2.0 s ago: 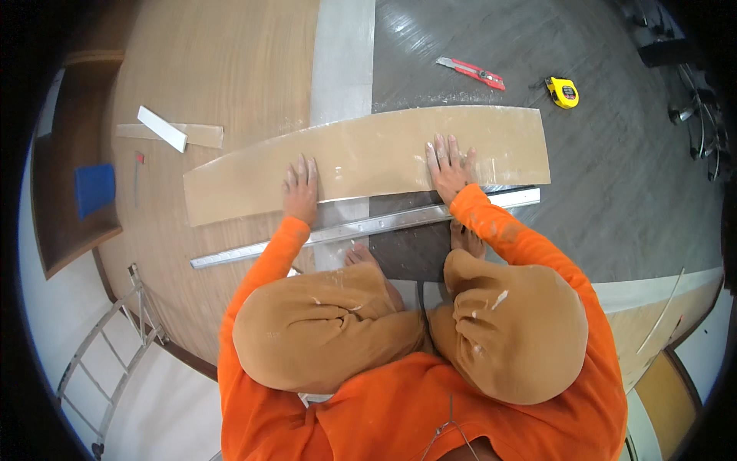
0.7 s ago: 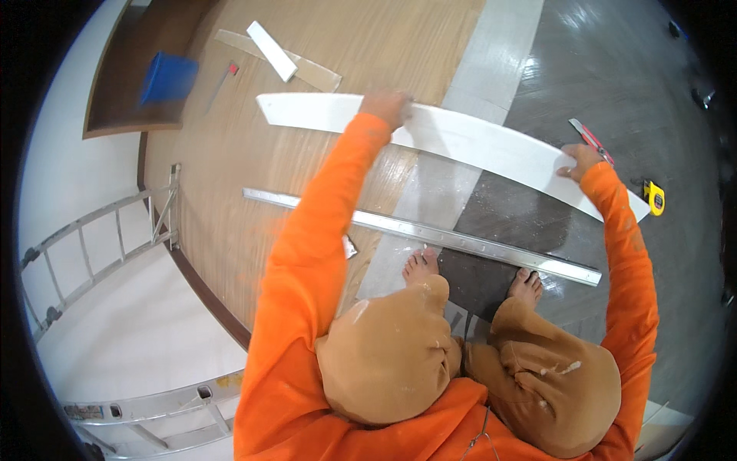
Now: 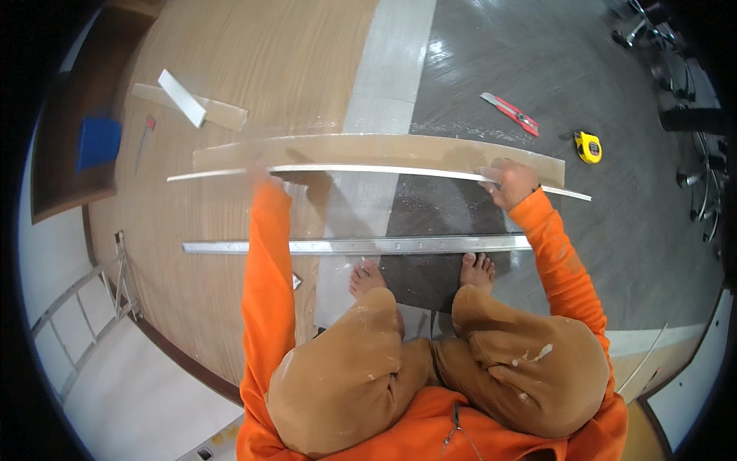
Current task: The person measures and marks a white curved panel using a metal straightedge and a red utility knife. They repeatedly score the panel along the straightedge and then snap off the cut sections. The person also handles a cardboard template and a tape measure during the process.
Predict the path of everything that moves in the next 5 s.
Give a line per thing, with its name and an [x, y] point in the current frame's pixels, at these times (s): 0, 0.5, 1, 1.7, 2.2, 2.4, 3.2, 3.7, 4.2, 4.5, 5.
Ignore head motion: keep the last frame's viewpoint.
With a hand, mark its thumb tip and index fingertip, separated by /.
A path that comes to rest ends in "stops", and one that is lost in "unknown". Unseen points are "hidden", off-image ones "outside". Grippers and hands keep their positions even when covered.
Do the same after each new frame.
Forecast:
long drywall panel, white with tan backing: [386, 165] [380, 187] [366, 180] [307, 177] [225, 185] [222, 190] [298, 188] [320, 196] [288, 186] [294, 180] [316, 185]
red utility knife: [512, 114] [512, 114] [512, 106] [279, 138] [210, 171] [205, 178] [250, 173] [322, 175] [257, 165] [267, 165] [327, 166]
left hand: [257, 152]/[259, 150] [261, 183]/[255, 182] [266, 183]/[255, 183] [230, 177]/[215, 184] [237, 175]/[223, 186] [232, 180]/[217, 191] [226, 180]/[209, 189] [221, 183]/[199, 185] [216, 170]/[210, 163] [233, 164]/[212, 169] [240, 163]/[220, 163]
right hand: [485, 186]/[481, 174] [482, 216]/[467, 198] [513, 104]/[522, 86] [282, 144]/[275, 138] [216, 174]/[214, 172] [215, 180]/[213, 178] [261, 173]/[252, 173] [335, 174]/[319, 173] [262, 168]/[260, 168] [273, 166]/[270, 167] [337, 168]/[326, 166]

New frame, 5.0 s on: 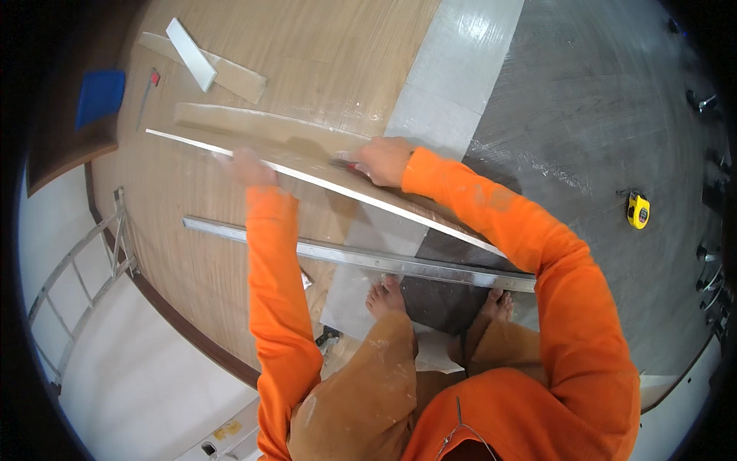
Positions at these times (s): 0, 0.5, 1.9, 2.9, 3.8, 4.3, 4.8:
long drywall panel, white with tan backing: [334, 176] [315, 180] [332, 181] [318, 201] [291, 196] [313, 167] [369, 198]
red utility knife: [351, 166] [345, 168] [467, 213] [490, 208] [381, 231] [444, 185] [474, 258]
left hand: [244, 147]/[220, 142] [202, 148]/[184, 142] [252, 153]/[216, 140] [260, 191]/[264, 179] [304, 182]/[291, 180] [259, 153]/[259, 124] [309, 198]/[329, 181]
right hand: [364, 170]/[350, 163] [357, 175]/[344, 170] [491, 219]/[469, 208] [476, 222]/[491, 207] [391, 238]/[385, 219] [446, 193]/[434, 175] [491, 254]/[476, 236]

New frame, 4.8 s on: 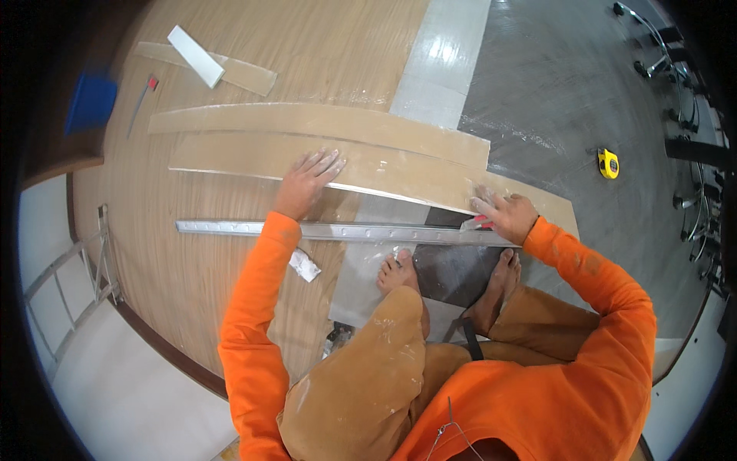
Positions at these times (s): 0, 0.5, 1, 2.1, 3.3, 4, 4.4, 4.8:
long drywall panel, white with tan backing: [380, 173] [409, 153] [416, 156] [413, 157] [385, 149] [377, 150] stops
red utility knife: [479, 222] [474, 191] [466, 195] [470, 198] [481, 194] [485, 195] stops
left hand: [321, 178]/[342, 160] [345, 170]/[364, 149] [339, 173]/[361, 149] [340, 172]/[363, 152] [330, 169]/[345, 146] [240, 168]/[242, 141] [235, 169]/[239, 143] [232, 173]/[244, 151]
right hand: [493, 216]/[478, 201] [486, 188]/[472, 168] [481, 195]/[470, 173] [485, 193]/[471, 172] [488, 194]/[478, 171] [493, 195]/[482, 173] stops

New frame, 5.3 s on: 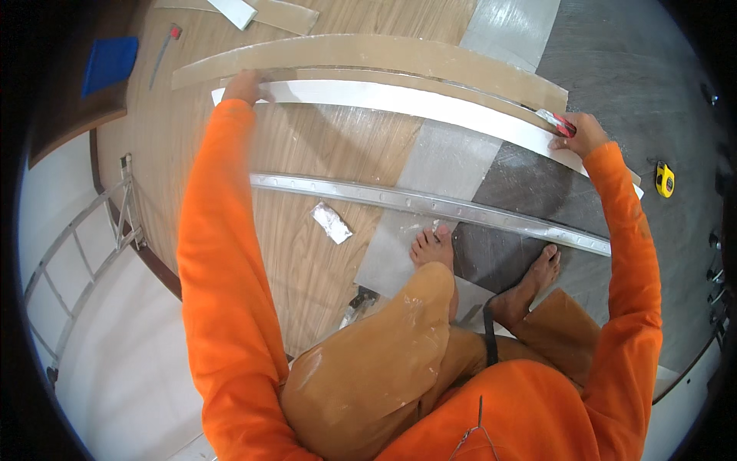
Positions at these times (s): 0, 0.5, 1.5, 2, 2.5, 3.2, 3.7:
long drywall panel, white with tan backing: [438, 106] [431, 107] [302, 137] [284, 130] [339, 133] [398, 142] [433, 157]
red utility knife: [560, 123] [564, 149] [246, 114] [241, 121] [268, 114] [430, 141] [415, 138]
left hand: [268, 98]/[269, 80] [277, 104]/[274, 88] [248, 140]/[245, 133] [243, 135]/[242, 127] [246, 131]/[247, 122] [229, 131]/[233, 123] [296, 135]/[318, 123]
right hand: [554, 147]/[559, 128] [560, 167]/[559, 147] [253, 113]/[250, 111] [251, 120]/[250, 119] [281, 112]/[277, 111] [448, 140]/[421, 135] [424, 142]/[405, 135]

